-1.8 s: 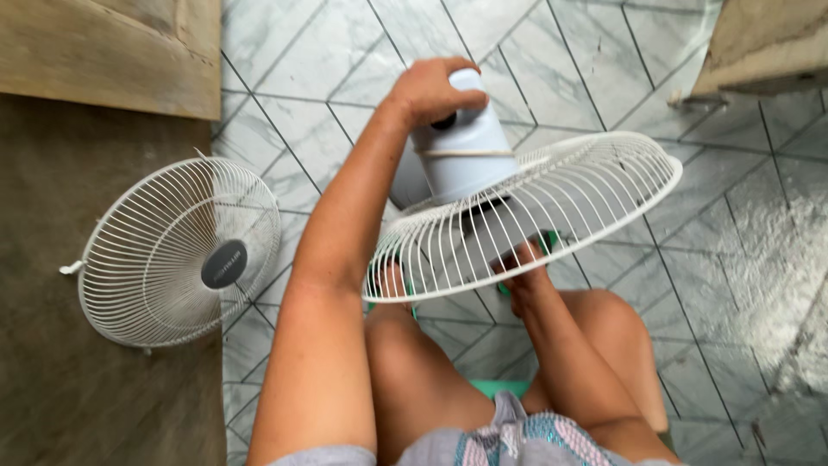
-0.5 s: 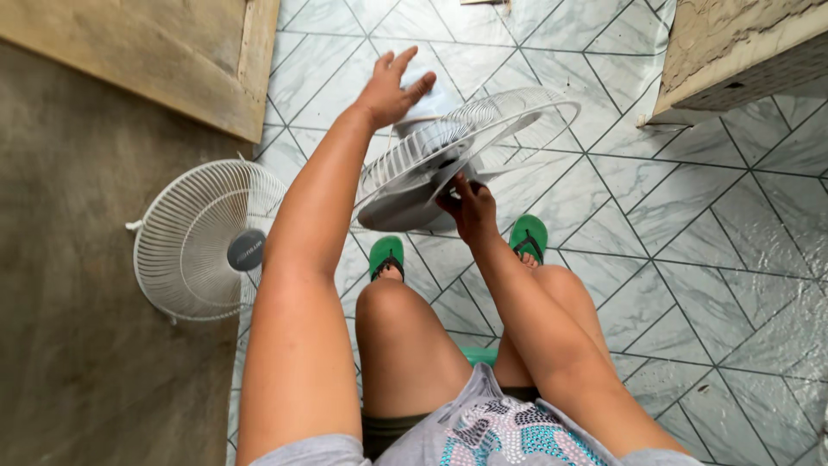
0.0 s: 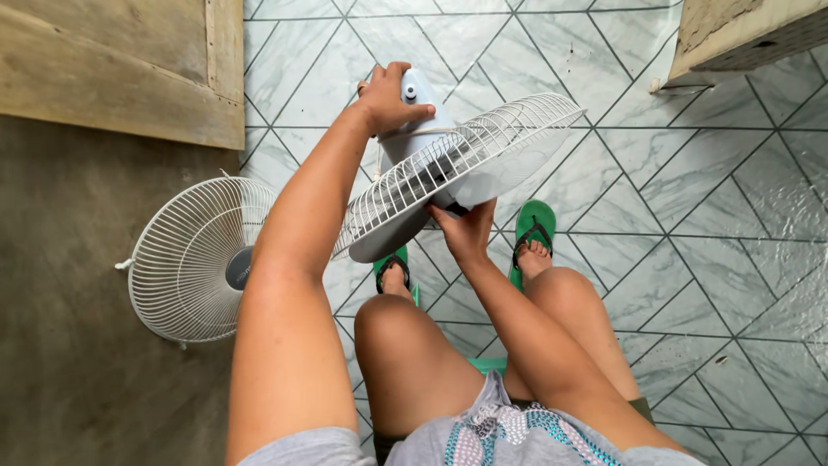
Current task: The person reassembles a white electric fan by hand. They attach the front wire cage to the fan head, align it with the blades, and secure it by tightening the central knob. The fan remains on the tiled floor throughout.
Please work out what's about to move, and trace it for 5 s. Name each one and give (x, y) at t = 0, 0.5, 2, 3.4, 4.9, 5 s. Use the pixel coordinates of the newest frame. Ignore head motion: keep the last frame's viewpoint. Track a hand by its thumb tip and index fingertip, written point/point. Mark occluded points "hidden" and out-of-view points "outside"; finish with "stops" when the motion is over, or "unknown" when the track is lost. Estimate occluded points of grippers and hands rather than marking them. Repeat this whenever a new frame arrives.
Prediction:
white electric fan with rear cage: (430, 150) (426, 146) (428, 148) (427, 88) stops
gray three-blade fan propeller: (452, 197) (449, 192) (450, 192) (467, 170) stops
round blade-locking knob: hidden hidden hidden outside (539, 363) (559, 339)
left hand: (431, 118)/(404, 66) (433, 115)/(406, 64) (434, 113)/(407, 62) outside (524, 311)/(532, 289) (532, 306)/(550, 283)
right hand: (429, 207)/(475, 181) (431, 202)/(470, 182) (431, 200)/(469, 174) outside (537, 231)/(510, 241) (546, 219)/(522, 230)

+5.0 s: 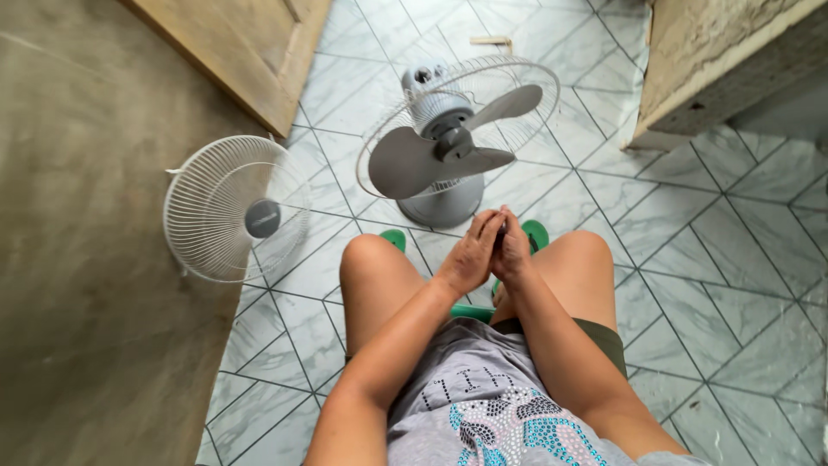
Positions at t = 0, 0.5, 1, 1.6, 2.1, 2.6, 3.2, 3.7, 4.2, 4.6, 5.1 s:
gray three-blade fan propeller: (453, 144) (463, 166) (450, 161) (453, 154) stops
round blade-locking knob: (501, 229) (493, 190) (467, 175) (456, 159) (449, 156) (452, 158) (451, 158) (455, 153) (452, 150) (452, 153) (454, 162)
left hand: (489, 245)/(501, 214) (455, 197)/(456, 201) (446, 183)/(461, 180) (441, 169)/(452, 182) (441, 168)/(454, 183) (439, 166)/(457, 178) (445, 170)/(455, 183) (460, 182)/(464, 185) (446, 174)/(454, 184) (445, 170)/(453, 175) (444, 172)/(454, 185)
right hand: (507, 207)/(490, 214) (506, 199)/(494, 198) (488, 192)/(477, 191) (470, 186)/(467, 178) (461, 179)/(467, 175) (478, 171)/(462, 189) (470, 171)/(459, 191) (475, 171)/(473, 182) (462, 171)/(473, 174) (457, 176)/(465, 180) (471, 176)/(462, 192)

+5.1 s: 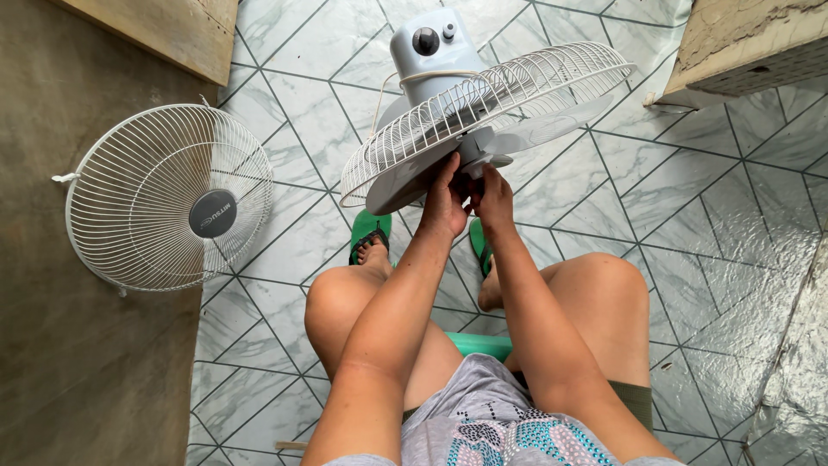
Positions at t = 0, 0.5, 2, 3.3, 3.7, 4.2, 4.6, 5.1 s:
left hand: (454, 158)/(464, 172) (457, 157)/(468, 164) (457, 160)/(469, 166) (457, 161)/(465, 163) (458, 160)/(470, 169) (458, 160)/(471, 162) (457, 160)/(465, 155) (458, 162)/(468, 161)
right hand: (491, 165)/(474, 183) (481, 164)/(495, 161) (478, 168)/(491, 172) (472, 173)/(495, 167) (492, 166)/(483, 177) (497, 165)/(500, 166) (472, 175)/(495, 169) (498, 161)/(483, 177)

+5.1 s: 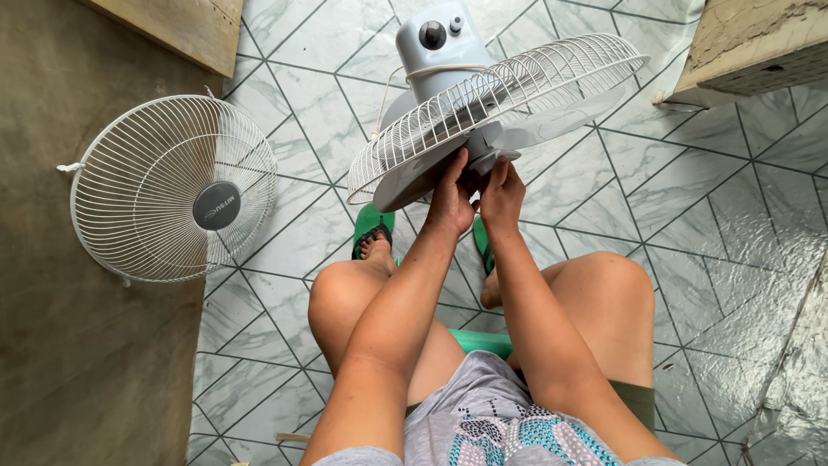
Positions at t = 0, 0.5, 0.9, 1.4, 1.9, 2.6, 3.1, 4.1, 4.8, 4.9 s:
right hand: (503, 156)/(487, 173) (471, 174)/(500, 163) (482, 162)/(495, 157) (477, 173)/(494, 157) (492, 160)/(490, 168) (480, 163)/(493, 164) (473, 170)/(493, 163) (505, 163)/(488, 175) (474, 159)/(491, 168) (468, 165)/(494, 167)

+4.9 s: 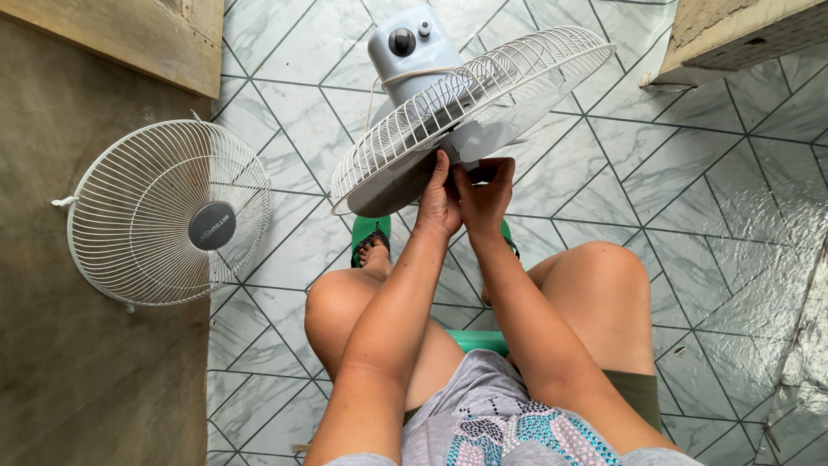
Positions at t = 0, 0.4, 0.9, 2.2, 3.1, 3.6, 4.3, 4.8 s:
left hand: (441, 155)/(455, 148) (441, 154)/(462, 153) (443, 153)/(456, 161) (443, 155)/(458, 162) (443, 158)/(464, 167) (444, 157)/(455, 153) (445, 152)/(460, 163) (442, 157)/(461, 160)
right hand: (456, 167)/(483, 166) (455, 173)/(480, 159) (482, 158)/(475, 166) (484, 157)/(470, 169) (486, 163)/(468, 171) (460, 173)/(485, 165) (477, 157)/(473, 164) (490, 158)/(474, 177)

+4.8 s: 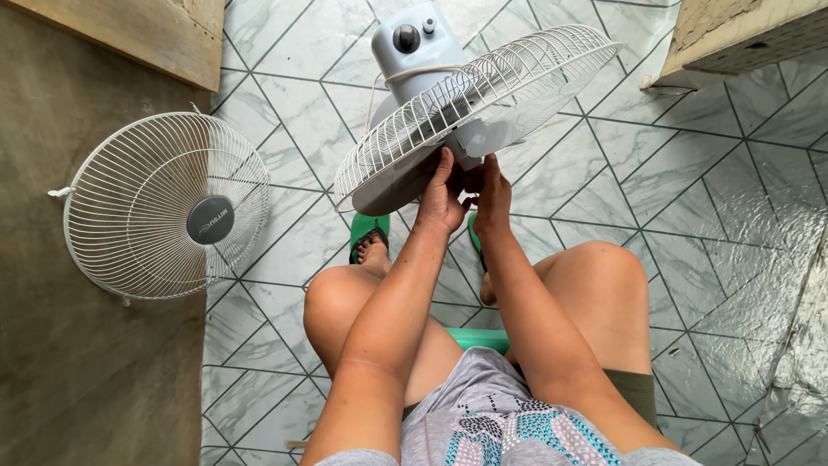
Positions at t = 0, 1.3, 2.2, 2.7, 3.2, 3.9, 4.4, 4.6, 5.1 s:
left hand: (443, 153)/(462, 158) (435, 153)/(471, 157) (436, 155)/(457, 153) (420, 141)/(484, 143) (440, 147)/(461, 157) (440, 151)/(455, 155) (442, 147)/(460, 146) (434, 145)/(464, 147) (436, 148)/(453, 161)
right hand: (491, 155)/(474, 174) (482, 150)/(462, 165) (467, 160)/(462, 168) (480, 147)/(459, 169) (471, 150)/(473, 176) (476, 151)/(464, 176) (474, 157)/(460, 165) (486, 152)/(462, 167) (477, 151)/(465, 160)

